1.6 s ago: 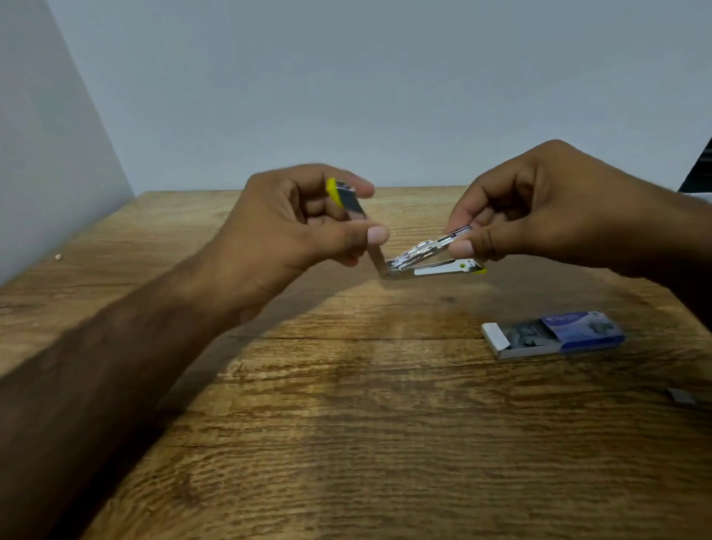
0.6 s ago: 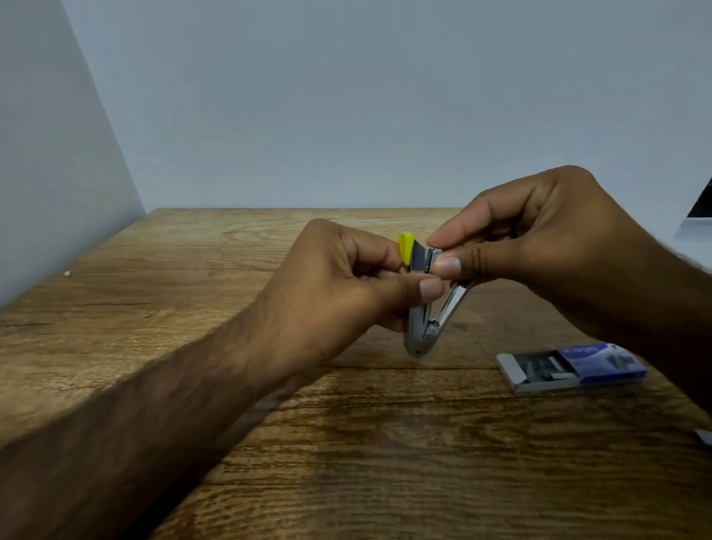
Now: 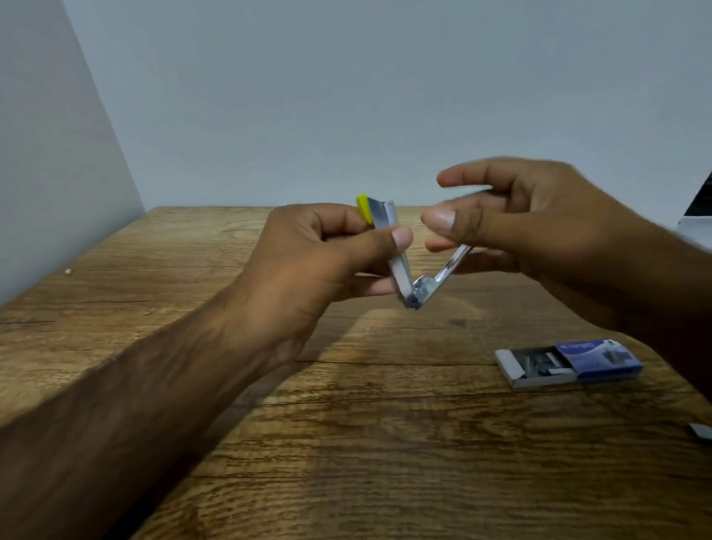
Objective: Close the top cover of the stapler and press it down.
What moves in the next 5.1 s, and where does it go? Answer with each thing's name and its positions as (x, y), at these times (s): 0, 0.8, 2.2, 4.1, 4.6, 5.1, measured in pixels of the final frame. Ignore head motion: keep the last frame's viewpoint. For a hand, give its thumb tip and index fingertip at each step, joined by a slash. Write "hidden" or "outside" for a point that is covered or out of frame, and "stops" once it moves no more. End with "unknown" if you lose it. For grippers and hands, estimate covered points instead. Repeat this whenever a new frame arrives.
metal stapler with yellow tips: (407, 262) (408, 239) (413, 256) (416, 277) (410, 272) (400, 243)
left hand: (403, 238)/(388, 255) (410, 242)/(399, 251) (412, 254)/(418, 238) (422, 282)/(446, 263) (401, 259)/(432, 246) (425, 259)/(422, 247)
right hand: (445, 229)/(435, 183) (414, 283)/(400, 219) (431, 240)/(391, 232) (456, 263)/(437, 257) (443, 259)/(424, 250) (403, 293)/(394, 248)

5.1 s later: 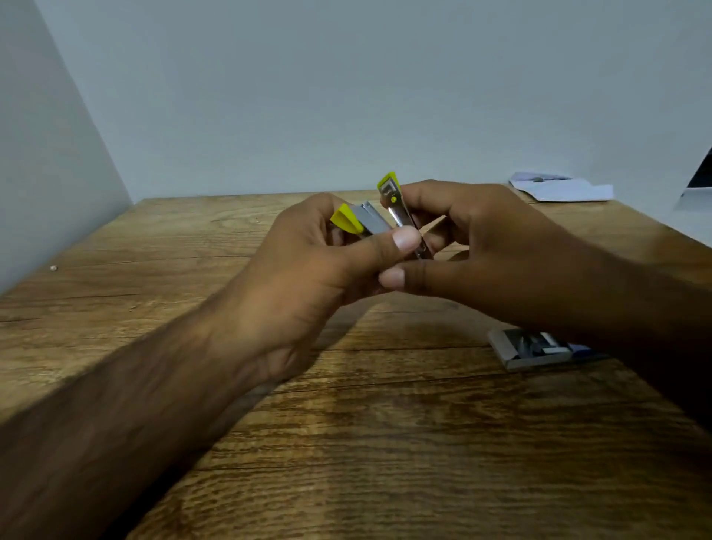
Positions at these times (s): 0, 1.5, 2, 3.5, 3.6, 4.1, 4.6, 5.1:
metal stapler with yellow tips: (384, 226) (378, 270) (378, 270) (380, 269) (380, 271) (392, 263) (407, 257) (410, 264)
left hand: (409, 241)/(408, 229) (390, 299)/(376, 251) (393, 298)/(373, 251) (393, 295)/(372, 256) (394, 298)/(373, 255) (379, 285)/(382, 233) (368, 258)/(386, 231) (378, 263)/(399, 248)
right hand: (389, 278)/(378, 232) (395, 285)/(366, 239) (395, 288)/(365, 242) (398, 277)/(371, 240) (398, 282)/(375, 246) (405, 291)/(377, 244) (412, 289)/(391, 236) (416, 290)/(398, 250)

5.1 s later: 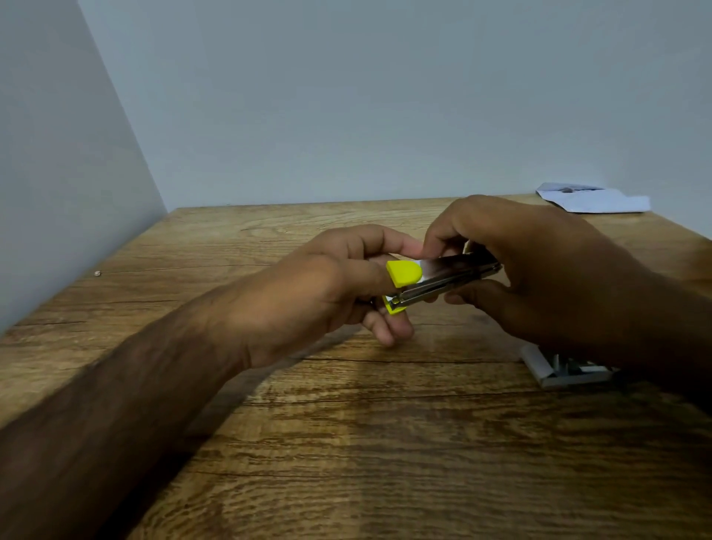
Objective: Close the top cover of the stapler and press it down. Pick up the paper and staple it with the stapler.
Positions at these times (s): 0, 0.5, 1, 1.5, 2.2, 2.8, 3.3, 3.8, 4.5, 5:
metal stapler with yellow tips: (441, 277) (438, 279) (428, 286) (390, 403) (389, 414) stops
blue and white staple box: (575, 372) (575, 372) (575, 372) (575, 372) (575, 372) (609, 360) (601, 362) (569, 361) (665, 450) (649, 449)
left hand: (411, 277)/(429, 261) (389, 279)/(429, 266) (358, 277)/(414, 270) (330, 233)/(362, 246) (615, 381)/(544, 306) (611, 391)/(561, 337) (579, 388)/(555, 359) (572, 384)/(544, 355) (669, 498)/(641, 428) (604, 325)/(597, 302)
right hand: (446, 304)/(430, 264) (446, 311)/(425, 267) (438, 319)/(410, 273) (398, 434)/(373, 405) (655, 348)/(554, 304) (650, 382)/(608, 344) (631, 384)/(600, 350) (579, 389)/(548, 350) (679, 487)/(629, 422) outside/(695, 157)

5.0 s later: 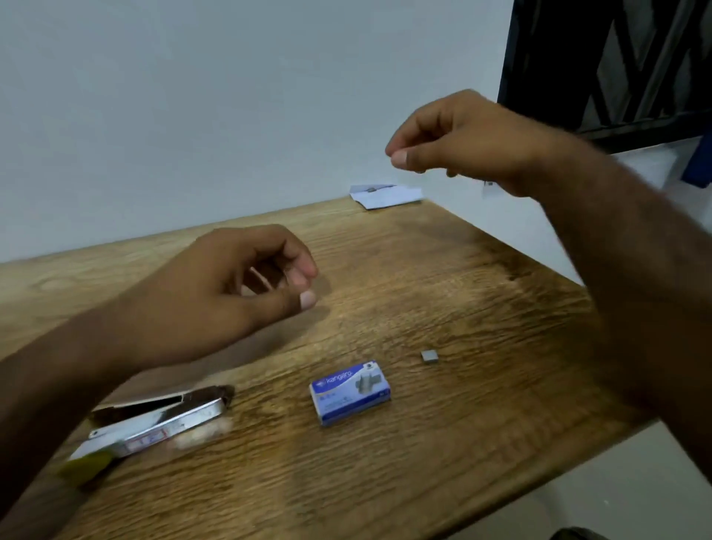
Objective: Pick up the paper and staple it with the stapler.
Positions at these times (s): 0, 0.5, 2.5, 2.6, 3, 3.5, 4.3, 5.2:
metal stapler with yellow tips: (154, 426) hidden hidden (201, 408) (210, 301) (225, 289) (214, 289) (191, 282)
folded white paper: (385, 196) (385, 196) (229, 279) (228, 276) (227, 259) (221, 243) (179, 186) (183, 167)
left hand: (320, 299)/(316, 282) (386, 209)/(388, 183) (202, 319)/(212, 311) (205, 311)/(212, 311) (186, 280)/(190, 282) (177, 275)/(171, 269) (180, 256)/(177, 259) (183, 259)/(191, 257)
right hand: (396, 163)/(390, 157) (386, 197)/(390, 179) unknown

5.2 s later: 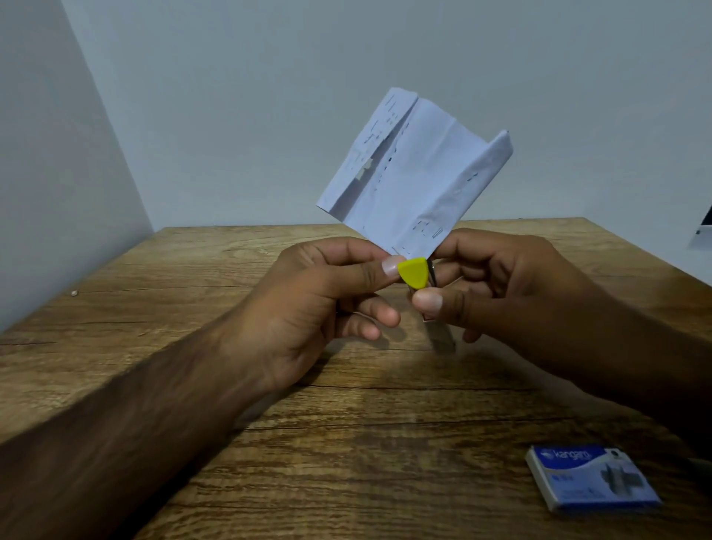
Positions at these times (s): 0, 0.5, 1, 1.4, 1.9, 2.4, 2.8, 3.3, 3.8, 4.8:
metal stapler with yellow tips: (428, 303) (434, 297) (441, 300) (440, 294) (445, 285) (428, 301) (422, 302) (418, 343) (405, 383) (509, 407)
folded white paper: (414, 175) (417, 157) (420, 172) (406, 174) (405, 157) (412, 169) (405, 171) (378, 206) (413, 232) (546, 249)
left hand: (405, 272)/(407, 270) (407, 275)/(404, 272) (403, 242)/(393, 263) (397, 238)/(395, 259) (408, 253)/(410, 244) (432, 272)/(442, 276) (391, 234)/(414, 243) (390, 263)/(390, 266) (406, 288)/(405, 273) (543, 266)/(512, 263)
right hand: (421, 304)/(396, 267) (427, 299)/(408, 267) (442, 284)/(410, 268) (440, 273)/(403, 259) (441, 265)/(411, 258) (419, 290)/(408, 279) (421, 300)/(392, 275) (409, 370)/(389, 334) (407, 398)/(398, 357) (569, 256)/(565, 247)

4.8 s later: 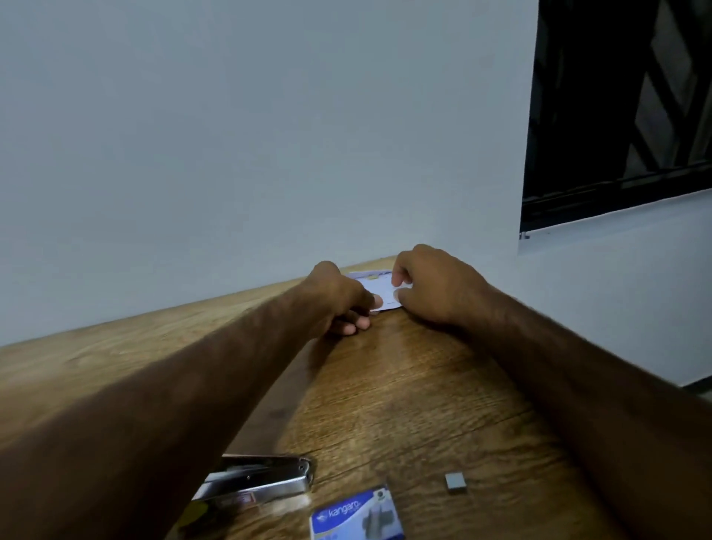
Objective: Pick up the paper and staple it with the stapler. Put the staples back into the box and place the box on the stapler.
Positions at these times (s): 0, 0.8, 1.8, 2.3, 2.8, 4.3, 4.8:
blue and white staple box: (356, 519) (356, 519) (356, 519) (356, 519) (342, 490) (341, 381) hidden
folded white paper: (378, 289) (389, 269) stops
left hand: (383, 304)/(363, 304) (397, 298)/(382, 305) (384, 339)/(362, 360) outside/(351, 534) outside/(323, 484) (301, 407)/(311, 383) unknown
right hand: (400, 291)/(395, 284) (408, 287)/(411, 288) (408, 298)/(402, 303) unknown

